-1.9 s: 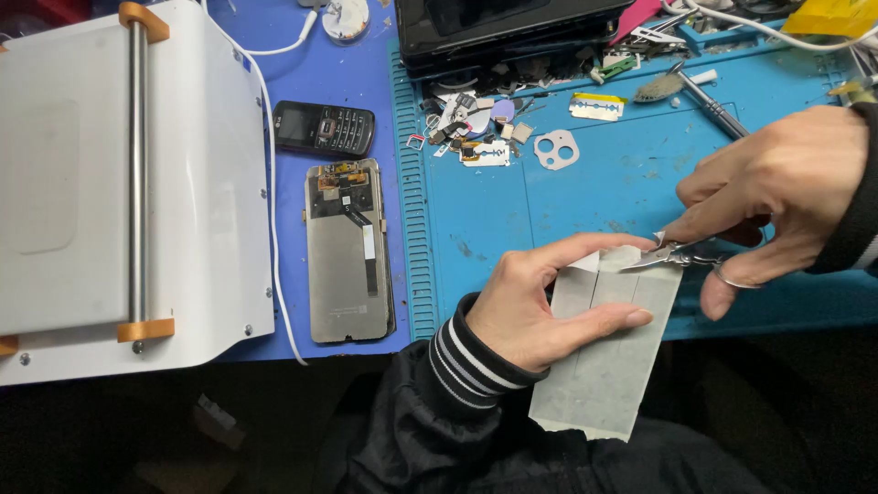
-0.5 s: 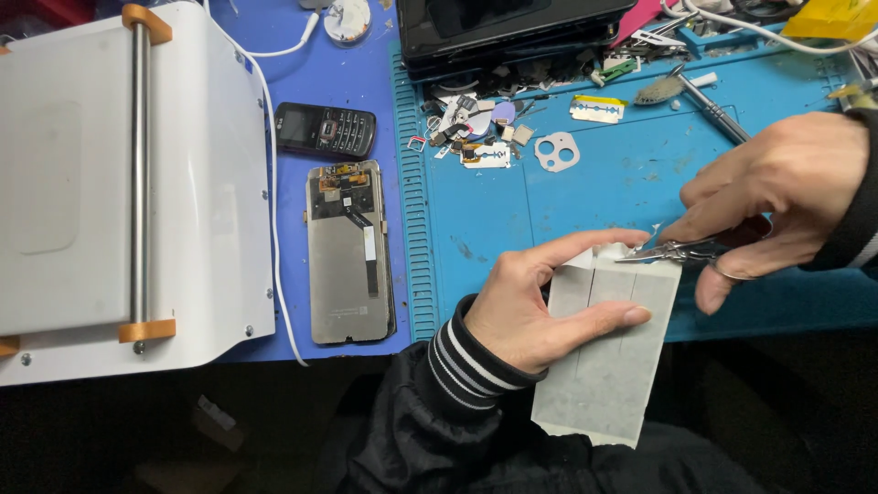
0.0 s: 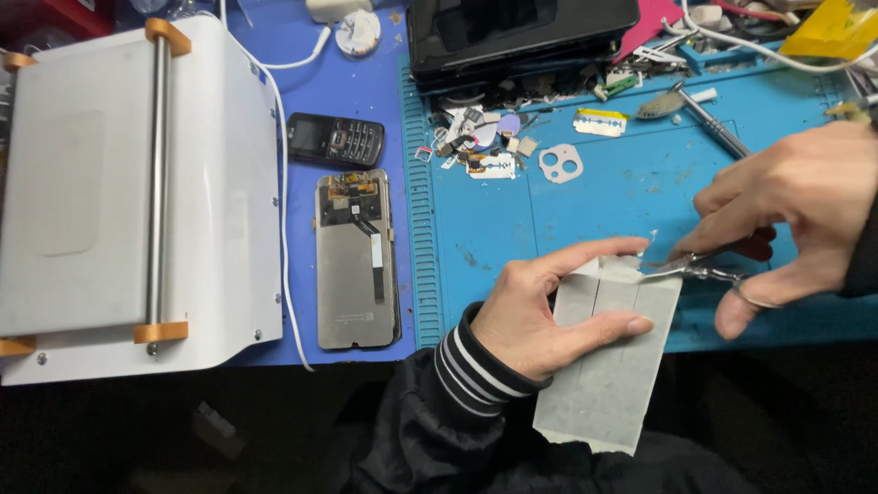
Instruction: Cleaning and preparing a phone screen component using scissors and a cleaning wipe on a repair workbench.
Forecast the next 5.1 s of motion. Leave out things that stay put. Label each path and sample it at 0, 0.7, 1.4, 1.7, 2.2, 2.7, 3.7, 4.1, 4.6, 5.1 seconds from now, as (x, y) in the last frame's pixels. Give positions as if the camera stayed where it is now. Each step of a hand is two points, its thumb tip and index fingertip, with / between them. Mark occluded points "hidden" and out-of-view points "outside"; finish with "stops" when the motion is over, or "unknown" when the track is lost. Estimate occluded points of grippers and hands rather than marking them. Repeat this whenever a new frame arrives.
phone screen panel covered in white masking tape: (606, 358) (619, 372) (617, 374) (622, 378) (622, 378) (618, 381) (622, 370) (623, 357) (622, 361) (619, 365)
small metal scissors: (697, 272) (693, 281) (711, 249) (712, 254) (704, 261) (703, 264) (697, 267) (722, 245) (734, 273) (714, 282)
left hand: (639, 330)/(642, 253) (650, 346)/(652, 283) (649, 347)/(652, 267) (655, 356)/(649, 223) (653, 353)/(660, 257) (654, 351)/(667, 267) (653, 349)/(639, 257) (630, 314)/(616, 262) (634, 326)/(631, 272) (638, 330)/(630, 272)
right hand: (733, 341)/(690, 276) (716, 352)/(690, 288) (732, 318)/(705, 261) (731, 321)/(706, 265) (722, 331)/(704, 268) (712, 331)/(702, 273) (718, 335)/(706, 275) (737, 312)/(722, 256) (758, 346)/(725, 281) (739, 356)/(720, 291)

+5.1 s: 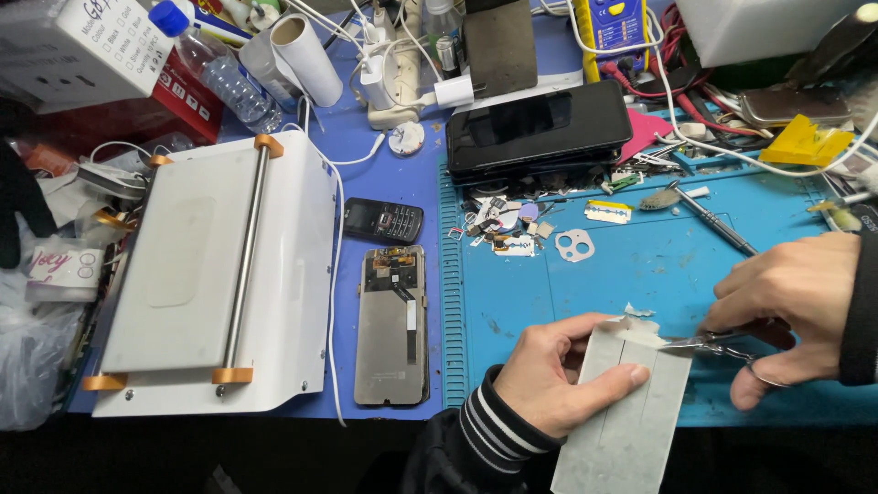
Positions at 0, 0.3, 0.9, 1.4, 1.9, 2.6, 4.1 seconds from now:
phone screen panel covered in white masking tape: (623, 414) (624, 413) (616, 397) (616, 402) (620, 407) (630, 415) (627, 414)
small metal scissors: (715, 346) (712, 344) (716, 333) (703, 336) (697, 343) (705, 349) (703, 342)
left hand: (636, 380)/(630, 331) (635, 380)/(638, 322) (623, 359)/(620, 325) (624, 363)/(626, 335) (629, 370)/(630, 344) (637, 382)/(641, 359) (634, 377)/(639, 351)
right hand: (743, 418)/(723, 356) (738, 414)/(719, 353) (760, 398)/(728, 338) (741, 404)/(706, 339) (738, 411)/(697, 341) (732, 418)/(697, 350) (728, 404)/(697, 345)

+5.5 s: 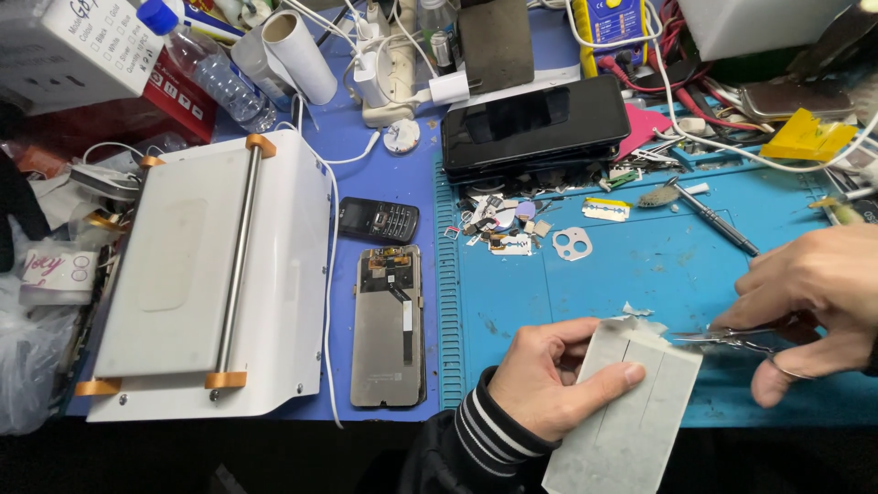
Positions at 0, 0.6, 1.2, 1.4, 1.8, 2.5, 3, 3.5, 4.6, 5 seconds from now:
small metal scissors: (730, 339) (728, 337) (725, 334) (723, 335) (722, 336) (717, 342) (717, 340) (702, 341) (695, 347) (692, 338)
left hand: (632, 377)/(636, 351) (633, 380)/(638, 350) (634, 378)/(637, 352) (633, 380)/(638, 350) (634, 380)/(637, 348) (620, 363)/(622, 326) (625, 363)/(624, 332) (627, 367)/(625, 354) (629, 370)/(624, 365) (627, 370)/(626, 354)
right hand: (763, 412)/(727, 350) (760, 409)/(721, 348) (760, 404)/(725, 346) (758, 403)/(724, 345) (756, 402)/(722, 347) (758, 413)/(718, 348) (758, 405)/(718, 345) (744, 406)/(702, 342) (731, 415)/(685, 338) (741, 408)/(695, 348)

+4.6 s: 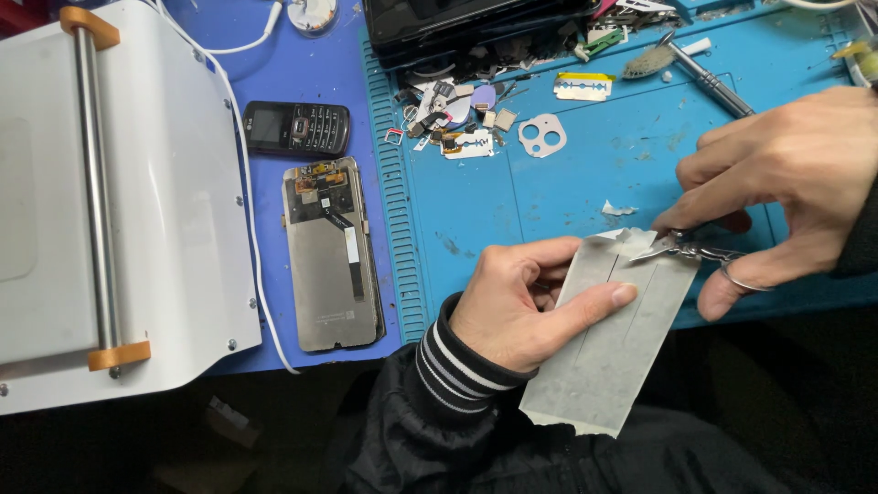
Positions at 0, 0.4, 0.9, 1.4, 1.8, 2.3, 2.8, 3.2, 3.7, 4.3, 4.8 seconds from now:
small metal scissors: (687, 250) (685, 241) (693, 247) (681, 254) (679, 249) (681, 245) (674, 245) (680, 236) (675, 250) (666, 244) (670, 257)
right hand: (721, 320)/(677, 240) (733, 312)/(687, 252) (736, 328)/(683, 255) (715, 321)/(671, 235) (723, 315)/(679, 240) (723, 318)/(682, 239) (718, 315)/(671, 237) (723, 309)/(685, 240) (715, 327)/(670, 239) (708, 320)/(664, 242) (705, 331)/(655, 241)

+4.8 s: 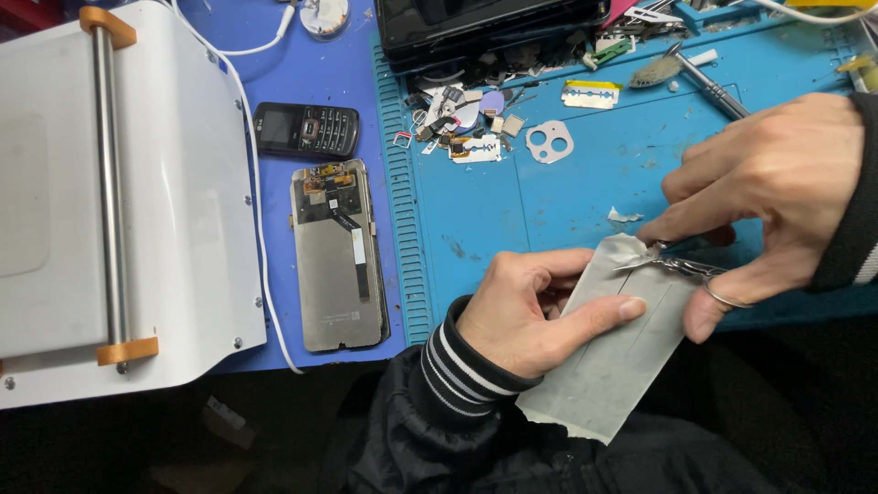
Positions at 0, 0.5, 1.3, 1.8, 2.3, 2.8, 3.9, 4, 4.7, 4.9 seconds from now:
phone screen panel covered in white masking tape: (610, 343) (608, 349) (629, 365) (628, 365) (629, 367) (625, 366) (623, 369) (623, 369) (624, 362) (620, 354)
small metal scissors: (675, 265) (685, 253) (702, 273) (713, 267) (705, 269) (700, 267) (696, 267) (696, 267) (699, 249) (706, 242)
left hand: (628, 312)/(631, 290) (630, 304)/(625, 301) (638, 339)/(633, 269) (640, 335)/(641, 259) (642, 332)/(645, 306) (639, 334)/(642, 308) (638, 335)/(640, 306) (638, 335)/(642, 305) (621, 321)/(629, 274) (618, 307)/(611, 241)
right hand: (710, 339)/(660, 250) (725, 312)/(681, 253) (729, 356)/(705, 274) (747, 356)/(715, 273) (727, 351)/(706, 272) (723, 349)/(703, 271) (718, 347)/(702, 272) (718, 345)/(700, 270) (717, 326)/(707, 250) (733, 321)/(716, 242)

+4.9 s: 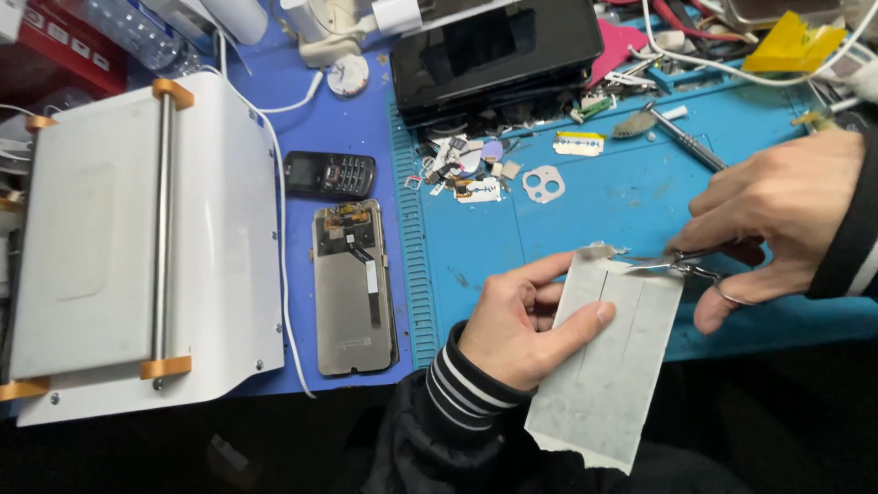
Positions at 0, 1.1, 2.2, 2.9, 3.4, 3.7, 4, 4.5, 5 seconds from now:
phone screen panel covered in white masking tape: (605, 362) (603, 360) (603, 368) (605, 375) (605, 378) (604, 382) (608, 388) (619, 382) (624, 393)
small metal scissors: (685, 265) (666, 277) (668, 289) (673, 283) (675, 281) (679, 283) (686, 288) (690, 298) (706, 288)
left hand: (600, 317)/(593, 261) (609, 323)/(613, 300) (609, 330)/(617, 299) (606, 334)/(617, 294) (609, 335)/(621, 302) (610, 340)/(624, 309) (614, 344)/(629, 312) (628, 359)/(643, 318) (629, 365)/(646, 330)
right hand: (714, 336)/(694, 265) (703, 346)/(675, 274) (687, 364)/(656, 280) (703, 360)/(681, 300) (707, 354)/(684, 299) (719, 360)/(690, 306) (734, 369)/(684, 318) (717, 386)/(713, 307) (730, 364)/(722, 308)

